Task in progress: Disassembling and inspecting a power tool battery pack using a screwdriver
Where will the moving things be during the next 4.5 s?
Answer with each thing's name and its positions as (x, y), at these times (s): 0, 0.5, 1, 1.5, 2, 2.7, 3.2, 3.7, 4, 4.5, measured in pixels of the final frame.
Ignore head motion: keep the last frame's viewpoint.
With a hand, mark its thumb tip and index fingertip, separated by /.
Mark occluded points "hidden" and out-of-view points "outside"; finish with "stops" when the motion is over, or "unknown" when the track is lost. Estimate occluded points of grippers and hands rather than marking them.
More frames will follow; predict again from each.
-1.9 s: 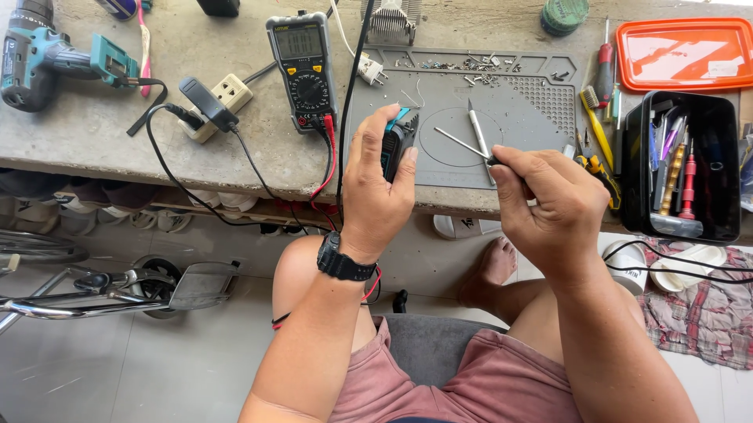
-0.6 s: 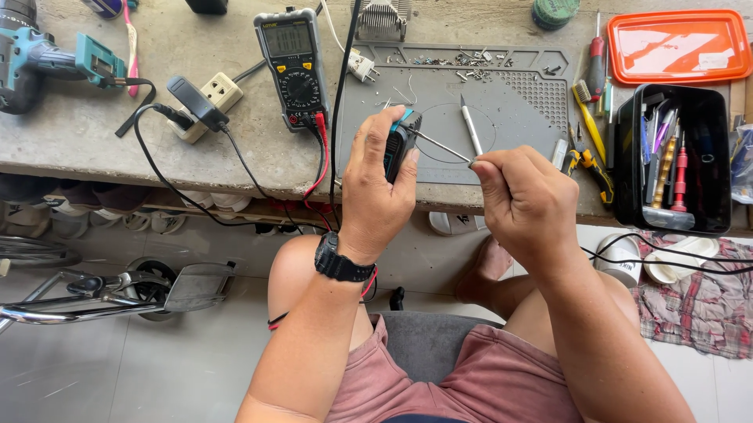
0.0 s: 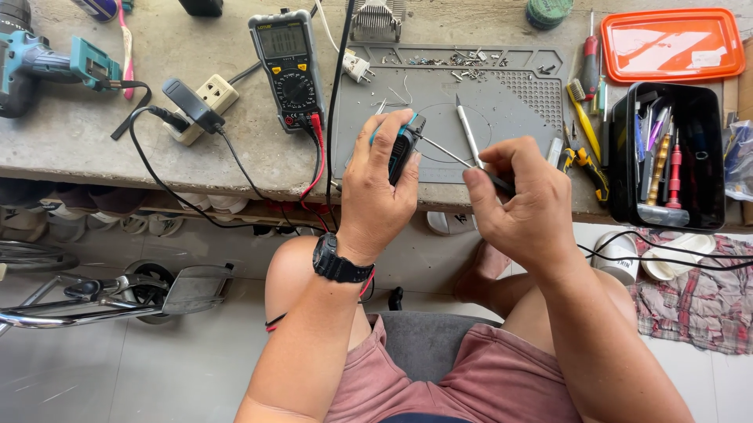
black and teal battery pack: (402, 147) (404, 149) (404, 150) (404, 150) (407, 150) (406, 152) (408, 152) (412, 156) stops
left hand: (415, 153)/(410, 111) (416, 154)/(412, 114) (415, 154)/(413, 115) (417, 154)/(415, 115) (416, 158)/(413, 117) (418, 157)/(417, 121) (417, 157)/(419, 119) (421, 163)/(430, 124) stops
right hand: (474, 166)/(482, 161) (475, 170)/(486, 163) (472, 171)/(486, 162) (473, 169)/(476, 171) (476, 165)/(473, 167) (462, 169)/(468, 163) (459, 175)/(464, 167) (474, 168)/(466, 178) (465, 177)/(465, 171) (461, 173)/(452, 175)

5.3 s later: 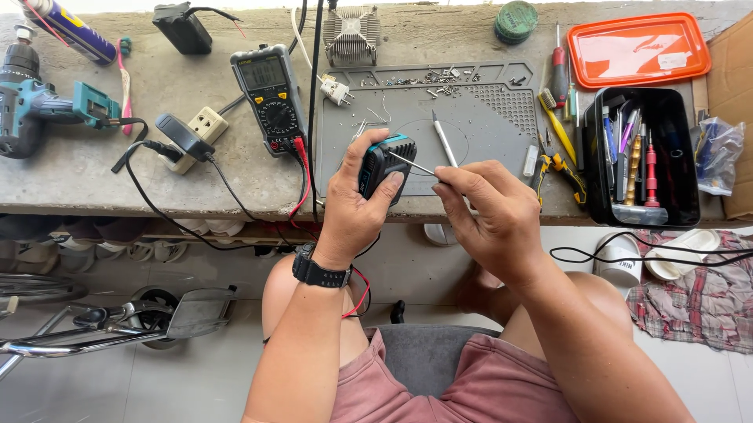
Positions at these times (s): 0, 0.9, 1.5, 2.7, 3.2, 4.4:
black and teal battery pack: (386, 167) (380, 165) (384, 165) (380, 164) (415, 165) (394, 187)
black-handled screwdriver: (442, 177) (437, 178) (443, 184) (552, 115) (538, 76) (451, 164)
left hand: (395, 172)/(381, 131) (393, 169)/(388, 133) (394, 175)/(399, 138) (390, 164)/(352, 116) (412, 143)/(411, 141) (419, 183)/(394, 145)
right hand: (443, 180)/(437, 173) (445, 183)/(432, 174) (444, 188)/(435, 181) (528, 112)/(530, 107) (530, 80)/(523, 79) (427, 157)/(426, 162)

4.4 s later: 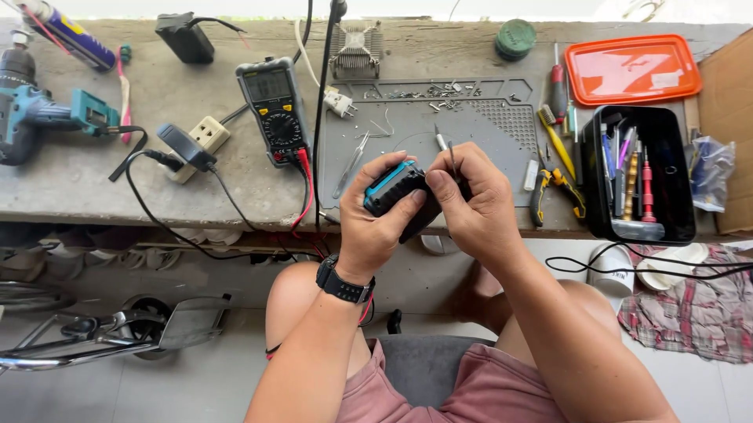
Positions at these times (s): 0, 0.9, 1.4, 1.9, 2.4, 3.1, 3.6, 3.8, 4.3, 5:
black and teal battery pack: (400, 197) (391, 196) (397, 194) (395, 192) (365, 184) (363, 175) stops
black-handled screwdriver: (458, 176) (439, 182) (440, 178) (439, 180) (434, 176) (439, 173) (440, 172) (440, 173) (439, 175) (440, 181)
left hand: (424, 194)/(400, 157) (418, 191)/(398, 162) (418, 185)/(401, 160) (416, 187)/(398, 159) (375, 166)/(352, 139) (382, 168)/(363, 143) (383, 169)/(365, 143) (383, 169)/(365, 143) (383, 170)/(367, 145) (387, 161)/(368, 145)

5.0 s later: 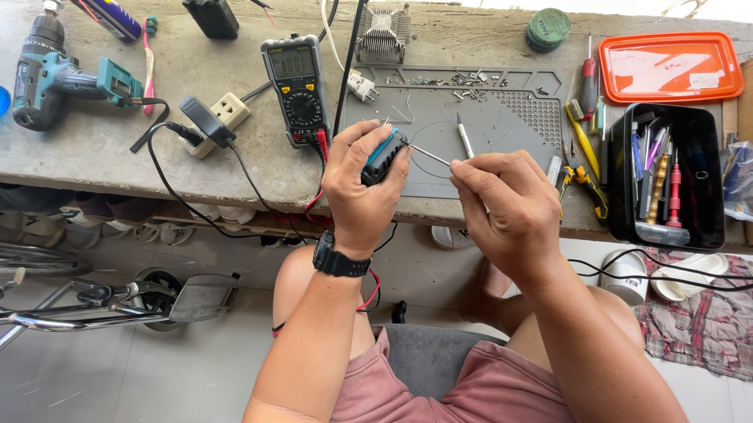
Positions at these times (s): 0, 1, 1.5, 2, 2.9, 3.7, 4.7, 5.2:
black-handled screwdriver: (460, 169) (459, 174) (456, 178) (454, 182) stops
left hand: (406, 147)/(389, 129) (407, 148)/(393, 136) (406, 149)/(394, 138) (408, 153)/(396, 141) (409, 155)/(398, 144) (411, 156)/(402, 145) stops
right hand: (462, 168)/(453, 170) (457, 175)/(455, 170) (454, 181)/(461, 169) (450, 182)/(459, 174) (452, 179)/(462, 189) (450, 184)/(456, 188) (447, 188)/(449, 187) (447, 185)/(447, 182)

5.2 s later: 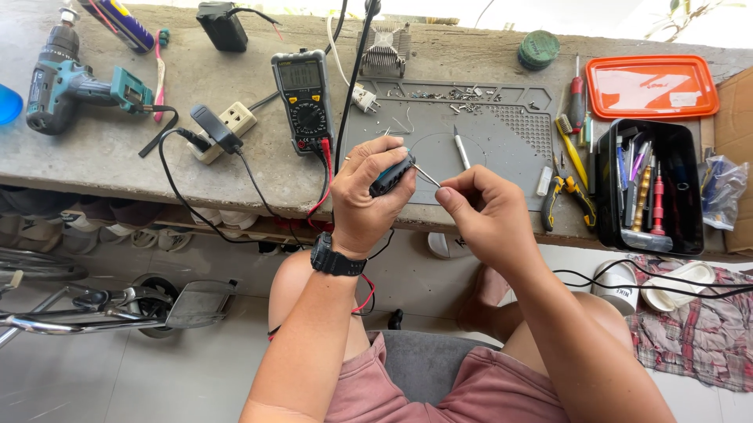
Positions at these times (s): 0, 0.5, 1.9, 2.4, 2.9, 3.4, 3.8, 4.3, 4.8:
black and teal battery pack: (392, 175) (393, 175) (404, 177) (452, 206) (441, 203) (439, 203) (439, 203) (443, 205) (446, 207)
black-handled screwdriver: (449, 193) (448, 192) (465, 191) (491, 162) (535, 143) (551, 93) (539, 97) (572, 144) (496, 169)
left hand: (414, 166)/(406, 155) (414, 166)/(408, 155) (369, 146)/(372, 132) (439, 202)/(442, 152) (455, 199)/(451, 171) (455, 194)/(450, 176) (455, 194)/(450, 177) (442, 185)/(444, 162) (447, 192)/(453, 162)
right hand: (444, 191)/(444, 189) (445, 186)/(442, 191) (434, 195)/(440, 166) (457, 184)/(466, 150) (506, 131)/(499, 126) (535, 103)/(536, 101) (535, 103)/(536, 110) (534, 135)/(529, 134) (468, 162)/(465, 163)

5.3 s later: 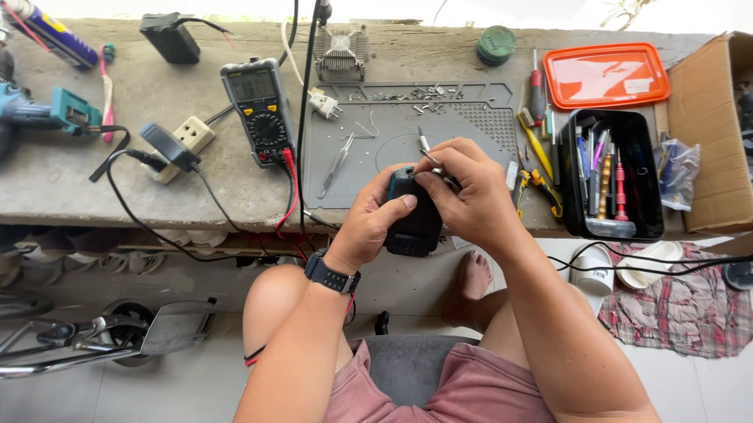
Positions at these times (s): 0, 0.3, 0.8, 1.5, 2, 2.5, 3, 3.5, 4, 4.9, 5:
black and teal battery pack: (414, 213) (415, 211) (412, 208) (366, 172) (368, 168) (370, 165) (370, 165) (370, 167) (364, 166) stops
black-handled screwdriver: (445, 173) (444, 174) (487, 127) (431, 170) (432, 168) (436, 170) (436, 171) (432, 176) (424, 179) stops
left hand: (414, 194)/(418, 163) (414, 195)/(419, 164) (410, 193)/(414, 159) (382, 164)/(361, 132) (391, 170)/(369, 130) (392, 170)/(371, 132) (392, 171)/(371, 132) (386, 169)/(378, 135) (378, 171)/(370, 134) stops
right hand: (421, 171)/(420, 169) (421, 171)/(419, 171) (475, 131)/(478, 128) (428, 173)/(425, 163) (427, 168)/(426, 162) (425, 169)/(426, 166) (426, 169)/(425, 165) (435, 175)/(413, 162) (416, 180)/(403, 165) (424, 170)/(417, 172) (418, 170)/(417, 171)

